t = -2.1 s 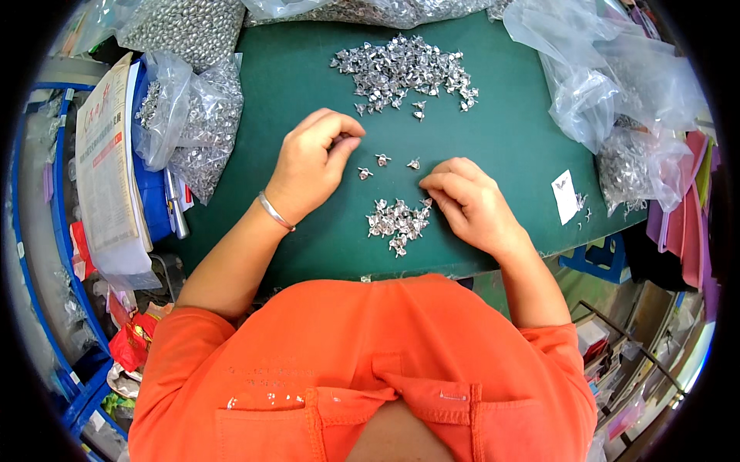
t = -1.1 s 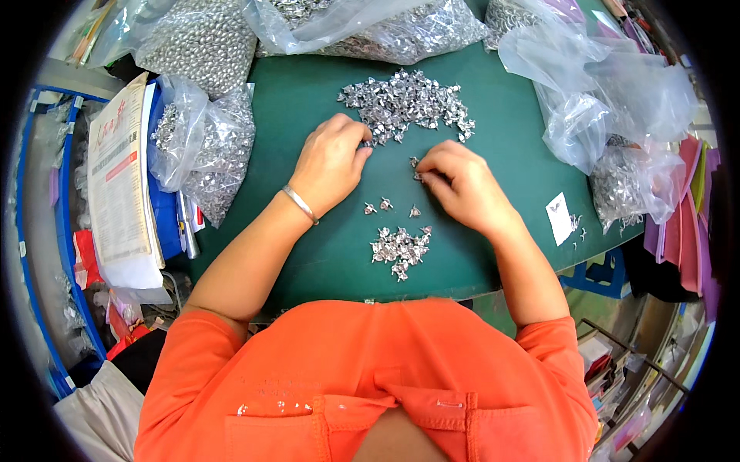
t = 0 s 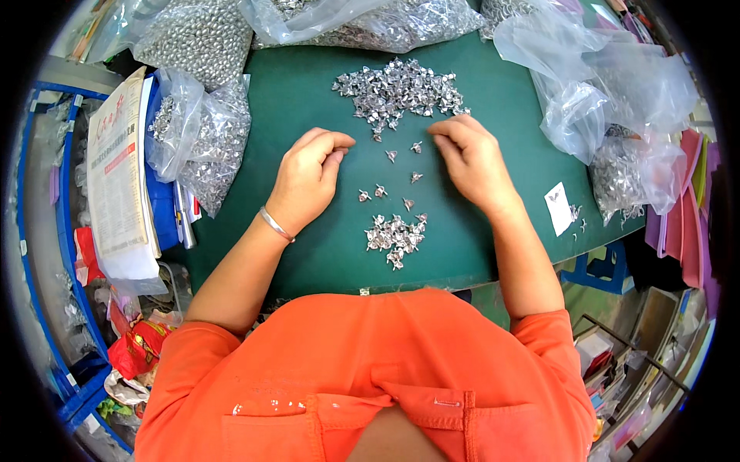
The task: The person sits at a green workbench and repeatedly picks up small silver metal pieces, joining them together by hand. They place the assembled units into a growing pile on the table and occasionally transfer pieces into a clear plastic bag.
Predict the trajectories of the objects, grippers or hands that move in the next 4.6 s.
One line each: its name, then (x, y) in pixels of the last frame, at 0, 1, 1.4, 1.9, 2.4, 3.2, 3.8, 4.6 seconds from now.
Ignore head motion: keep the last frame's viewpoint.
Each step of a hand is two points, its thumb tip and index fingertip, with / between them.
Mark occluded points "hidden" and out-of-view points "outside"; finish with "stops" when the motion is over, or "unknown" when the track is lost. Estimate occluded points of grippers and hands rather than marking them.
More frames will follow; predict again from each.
left hand: (338, 152)/(350, 142) (337, 169)/(352, 159) (339, 171)/(349, 162) (358, 188)/(363, 179) (378, 190)/(384, 180) (386, 221)/(388, 215) (371, 135)/(373, 125) (377, 170)/(379, 162)
right hand: (436, 140)/(434, 131) (439, 170)/(434, 160) (447, 165)/(448, 161) (437, 199)/(439, 194) (421, 216)/(421, 207) (407, 171)/(396, 163) (442, 160)/(419, 147) (432, 176)/(429, 168)

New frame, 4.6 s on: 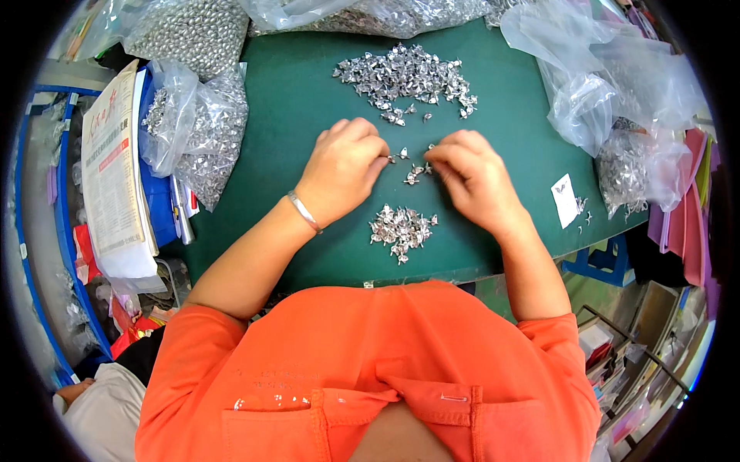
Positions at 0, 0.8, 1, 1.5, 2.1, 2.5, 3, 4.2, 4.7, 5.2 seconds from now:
left hand: (379, 160)/(381, 151) (401, 153)/(405, 147) (397, 149)/(399, 145) (144, 105)/(142, 91) (404, 185)/(407, 180) (377, 152)/(381, 144) (400, 181)/(406, 173) (362, 121)/(373, 101) (366, 166)/(365, 121) (381, 172)/(384, 120)
right hand: (436, 165)/(433, 157) (444, 179)/(446, 175) (425, 170)/(425, 163) (441, 165)/(437, 159) (441, 185)/(444, 179) (446, 179)/(451, 171) (432, 156)/(431, 146) (399, 123)/(379, 112) (406, 166)/(403, 130) (426, 184)/(422, 135)

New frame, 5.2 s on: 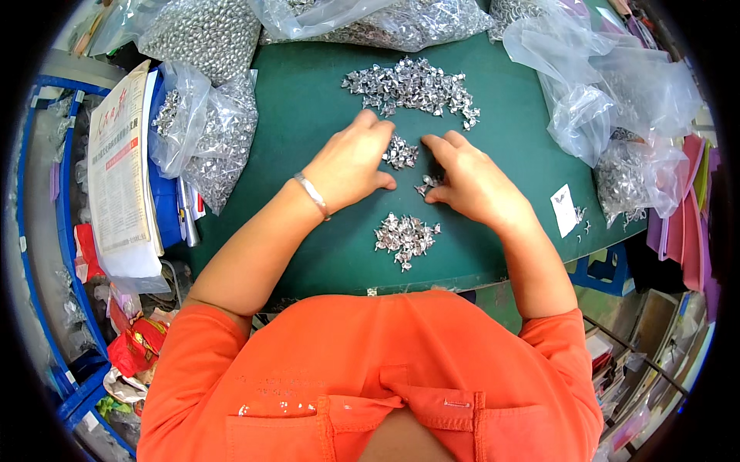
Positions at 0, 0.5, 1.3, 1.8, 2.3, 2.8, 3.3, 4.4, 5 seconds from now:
large heap of silver metal pieces: (409, 89) (409, 89) (409, 86) (400, 115) (405, 125) (405, 124) (400, 118) stops
small bunch of silver metal pieces: (406, 237) (406, 237) (406, 237) (406, 237) (406, 237) (406, 237) (404, 236) (443, 200) (437, 225)
left hand: (386, 181)/(390, 130) (393, 153)/(394, 136) (352, 88)/(357, 71) (392, 67)/(394, 62) (393, 71)/(390, 65) (371, 83)/(373, 68) (396, 245)/(398, 203) (395, 163)/(435, 159) (389, 159)/(429, 152)
right hand: (430, 193)/(426, 145) (403, 165)/(403, 135) (419, 141)/(433, 102) (397, 117)/(400, 79) (398, 83)/(404, 62) (442, 117)/(438, 90) (403, 271)/(431, 193) (467, 155)/(449, 139) (456, 203)/(466, 164)

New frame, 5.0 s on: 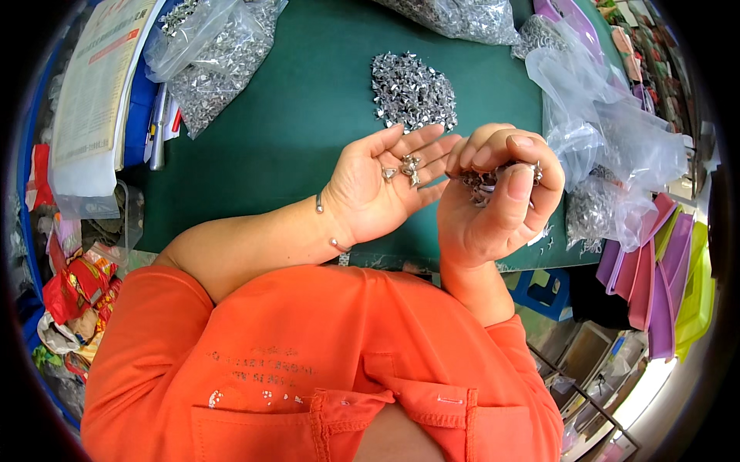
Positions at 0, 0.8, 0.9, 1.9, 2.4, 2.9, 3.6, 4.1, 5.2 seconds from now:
small bunch of silver metal pieces: (481, 182) (399, 170) (399, 170) outside hidden hidden hidden hidden hidden
small silver metal piece: hidden hidden hidden hidden hidden hidden (420, 175) (423, 175) (416, 194)
left hand: (397, 124)/(441, 128) (396, 124)/(437, 125) (397, 123)/(438, 124) outside outside (383, 195)/(399, 183) (382, 165)/(395, 157) (377, 147)/(387, 141) (378, 165)/(387, 158)
right hand: (499, 168)/(515, 137) (493, 166)/(506, 138) (498, 169)/(507, 143) (475, 184)/(481, 175) (411, 219)/(409, 210) (415, 166)/(409, 136) (430, 180)/(421, 169) (421, 181)/(428, 174) (418, 199)/(424, 192)

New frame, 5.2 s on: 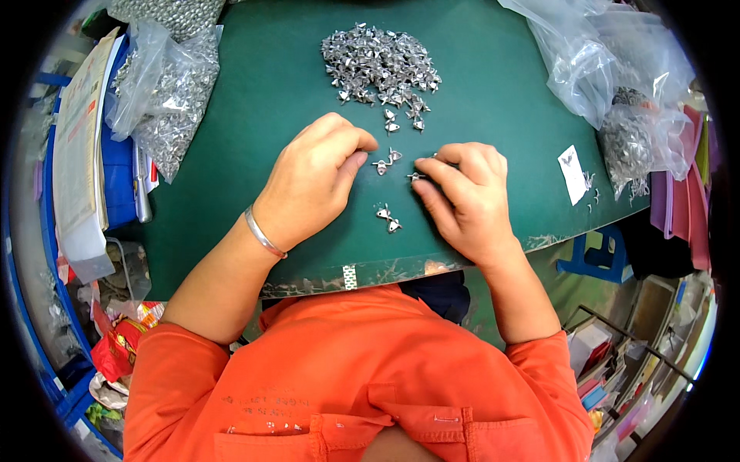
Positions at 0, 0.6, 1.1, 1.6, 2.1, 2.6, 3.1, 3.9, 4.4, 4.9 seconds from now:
small silver metal piece: (383, 213) (383, 213) (383, 213) (383, 213) (383, 213) (383, 213) (380, 229) (378, 237) (376, 243) (376, 243)
small silver metal piece: (415, 177) (434, 159) (418, 192) (418, 192) (418, 192) (418, 192) (419, 217) (394, 232) (402, 240) (402, 240)
small silver metal piece: (394, 155) (394, 155) (394, 155) (394, 155) (394, 155) (394, 155) (394, 155) (394, 155) (408, 195) (389, 229)
left hand: (361, 156)/(368, 145) (342, 152)/(342, 147) (344, 142)/(350, 131) (380, 204)/(375, 188) (390, 182)/(387, 172) (355, 199)/(363, 191) (366, 237)/(369, 221) (370, 235)/(382, 227) (349, 176)/(355, 167) (350, 152)/(348, 139)
right hand: (423, 183)/(426, 172) (447, 158)/(447, 143) (468, 174)/(467, 163) (413, 183)/(415, 171) (407, 169)/(403, 163) (463, 189)/(461, 181) (431, 224)/(428, 212) (399, 241)/(397, 225) (417, 211)/(414, 202) (403, 141)/(391, 128)

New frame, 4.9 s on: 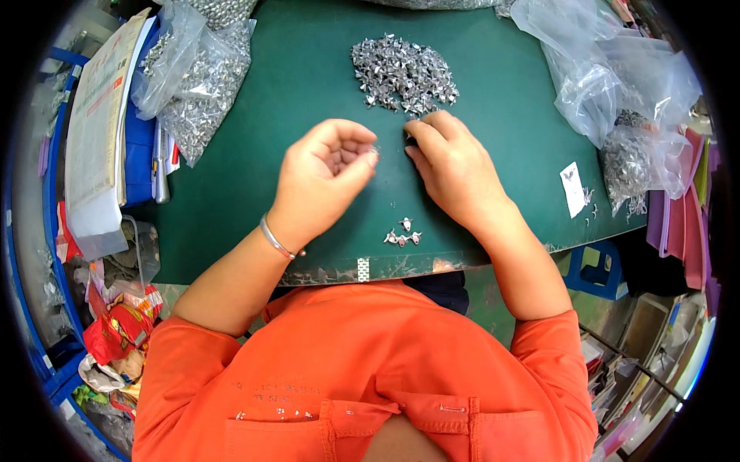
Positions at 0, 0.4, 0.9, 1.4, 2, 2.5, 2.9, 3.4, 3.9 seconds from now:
small silver metal piece: (396, 175) (396, 175) (396, 175) (375, 157) (371, 191) (334, 172) (331, 171) (328, 170) (325, 165)
small silver metal piece: (372, 150) (329, 123) (318, 120) (307, 128) (344, 176) (327, 162) stops
left hand: (372, 154)/(371, 142) (317, 119)/(324, 110) (305, 116)/(316, 107) (301, 116)/(310, 114) (351, 132)/(380, 154) (335, 126)/(352, 142) (332, 127)/(351, 141) (329, 126)/(347, 141) (327, 123)/(345, 136)
right hand: (420, 148)/(411, 135) (424, 168)/(423, 157) (426, 191)/(423, 176) (384, 157)/(384, 150) (390, 189)/(380, 171) (432, 155)/(430, 145) (425, 199)/(415, 185) (436, 162)/(438, 151) (445, 149)/(423, 130)

